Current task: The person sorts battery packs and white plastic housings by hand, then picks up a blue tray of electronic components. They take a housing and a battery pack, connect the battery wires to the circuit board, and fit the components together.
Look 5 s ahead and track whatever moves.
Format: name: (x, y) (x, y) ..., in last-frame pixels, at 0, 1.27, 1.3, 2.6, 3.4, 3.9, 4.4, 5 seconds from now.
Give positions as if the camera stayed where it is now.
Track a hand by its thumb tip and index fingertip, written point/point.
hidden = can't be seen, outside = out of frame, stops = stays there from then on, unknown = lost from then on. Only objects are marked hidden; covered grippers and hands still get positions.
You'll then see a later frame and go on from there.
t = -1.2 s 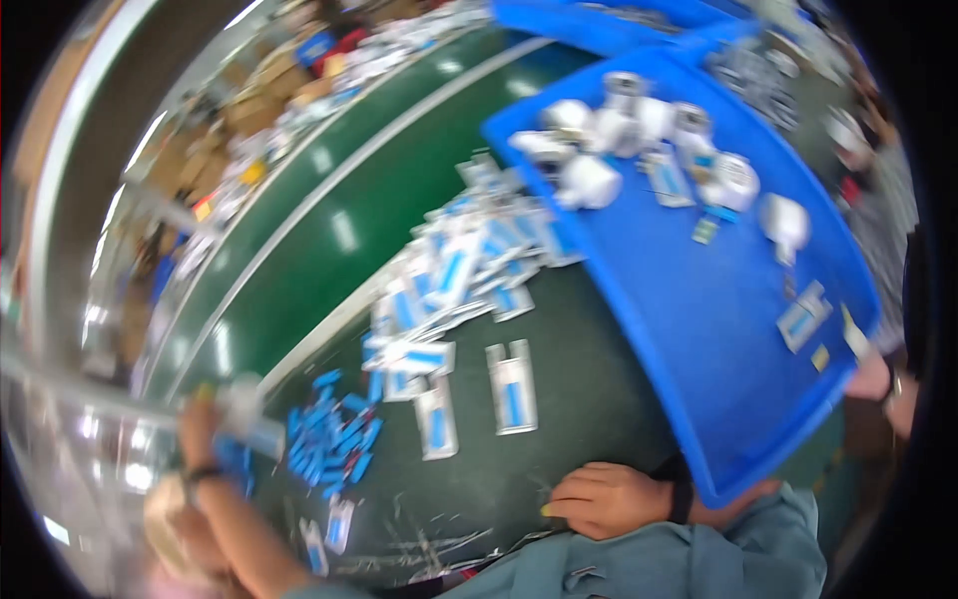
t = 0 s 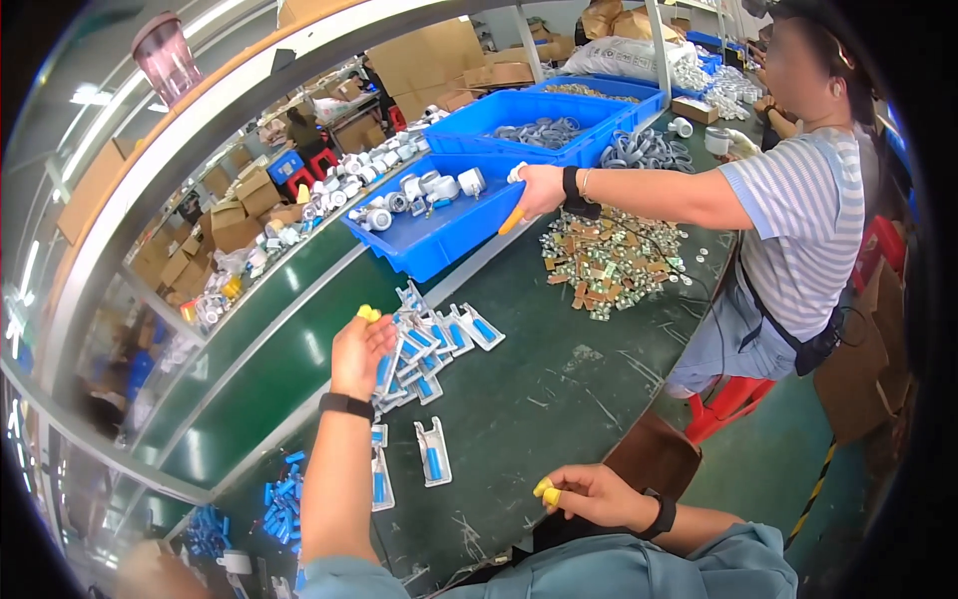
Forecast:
white plastic housing with blue battery: (433, 454) (433, 454) (433, 454) (433, 454) (433, 454) (433, 454) (433, 454) (456, 505)
round white fan head with wired circuit board: hidden hidden hidden (529, 414) (512, 415) (511, 418) (500, 419) (497, 427)
left hand: (362, 311)/(376, 313) (474, 528)/(451, 486) (475, 526)/(453, 484) (463, 511)/(455, 483) (461, 507)/(451, 482) (460, 511)/(450, 484) (430, 480)/(422, 458) (430, 502)/(434, 489)
right hand: (552, 500)/(536, 491) (488, 465)/(472, 444) (487, 468)/(471, 446) (551, 456)/(526, 452) (549, 465)/(552, 445) (551, 460)/(550, 445) (523, 484)/(518, 470) (499, 495)/(487, 492)

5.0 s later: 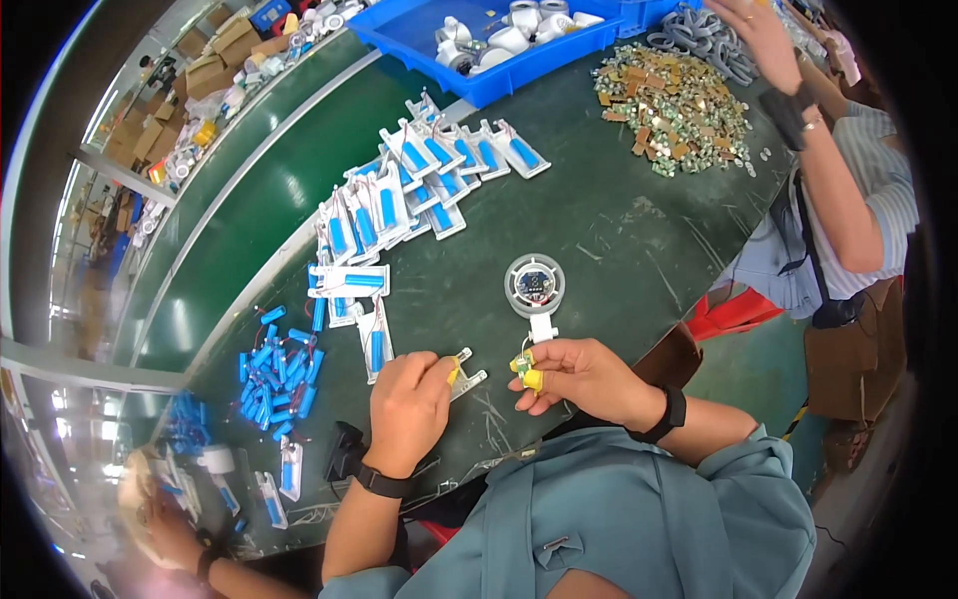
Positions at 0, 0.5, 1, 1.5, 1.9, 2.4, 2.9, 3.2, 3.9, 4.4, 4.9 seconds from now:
white plastic housing with blue battery: (461, 376) (468, 382) hidden hidden hidden (417, 395) (419, 391) (415, 390) (421, 390) (411, 394) (348, 471)
round white fan head with wired circuit board: (534, 286) (523, 295) (524, 299) (525, 303) (523, 308) (526, 310) (522, 310) (522, 312) (513, 313) (507, 311) (418, 420)
left hand: (440, 378)/(448, 361) (456, 374)/(460, 361) (479, 400)/(490, 381) (485, 401)/(497, 382) (487, 406)/(491, 386) (489, 409)/(495, 387) (489, 406)/(494, 384) (484, 410)/(495, 387) (484, 413)/(498, 388) (483, 407)/(495, 384) (359, 428)/(379, 410)
right hand: (531, 376)/(513, 370) (528, 388)/(509, 375) (525, 391)/(513, 388) (526, 394)/(511, 392) (528, 396)/(515, 389) (531, 397)/(520, 388) (529, 395)/(517, 387) (530, 397)/(513, 393) (524, 399)/(513, 399) (525, 397)/(513, 392) (550, 375)/(544, 381)

